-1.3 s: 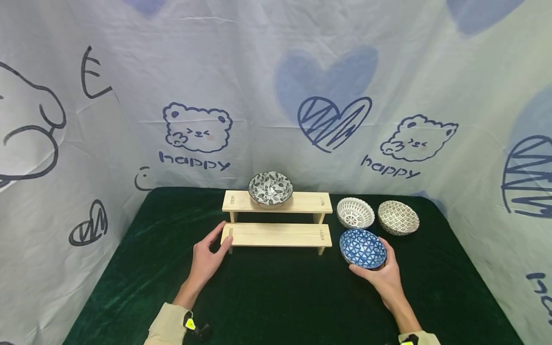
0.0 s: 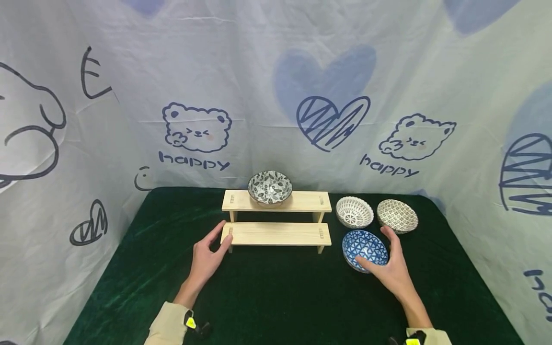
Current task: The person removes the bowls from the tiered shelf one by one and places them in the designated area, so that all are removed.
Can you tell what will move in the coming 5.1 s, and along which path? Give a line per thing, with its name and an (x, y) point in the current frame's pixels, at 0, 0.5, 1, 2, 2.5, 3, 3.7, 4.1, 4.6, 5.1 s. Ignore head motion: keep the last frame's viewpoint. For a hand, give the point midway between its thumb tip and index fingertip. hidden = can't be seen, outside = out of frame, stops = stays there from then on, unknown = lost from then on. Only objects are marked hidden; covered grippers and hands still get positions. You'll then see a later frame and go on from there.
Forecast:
black and white floral bowl: (270, 188) (270, 188) (270, 188) (270, 188) (270, 188) (270, 188) (270, 188) (271, 188) (276, 189) (284, 193)
right hand: (365, 236) (348, 229) (326, 221) (293, 199) (284, 193) (279, 189) (275, 186) (274, 188) (279, 189) (286, 192)

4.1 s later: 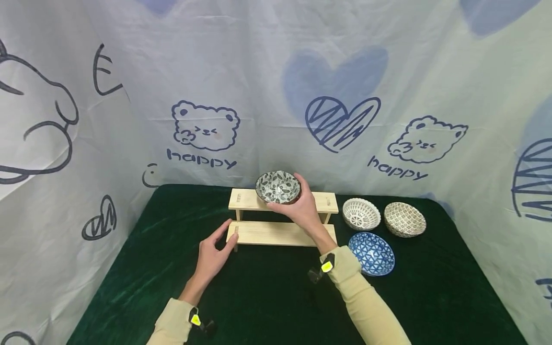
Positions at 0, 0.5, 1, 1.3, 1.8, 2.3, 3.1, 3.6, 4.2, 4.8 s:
black and white floral bowl: (278, 188) (283, 189) (291, 193) (295, 196) (305, 201) (315, 206) (334, 213) (354, 219) (376, 225) (398, 237)
right hand: (281, 188) (286, 189) (293, 193) (297, 195) (307, 200) (316, 205) (334, 212) (353, 218) (375, 223) (393, 234)

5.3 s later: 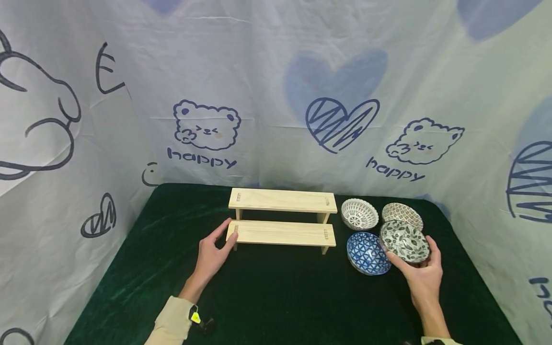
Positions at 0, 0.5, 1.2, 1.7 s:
black and white floral bowl: (405, 242) (413, 249) (413, 257) (415, 258)
right hand: (399, 239) (409, 246) (410, 254) (412, 255)

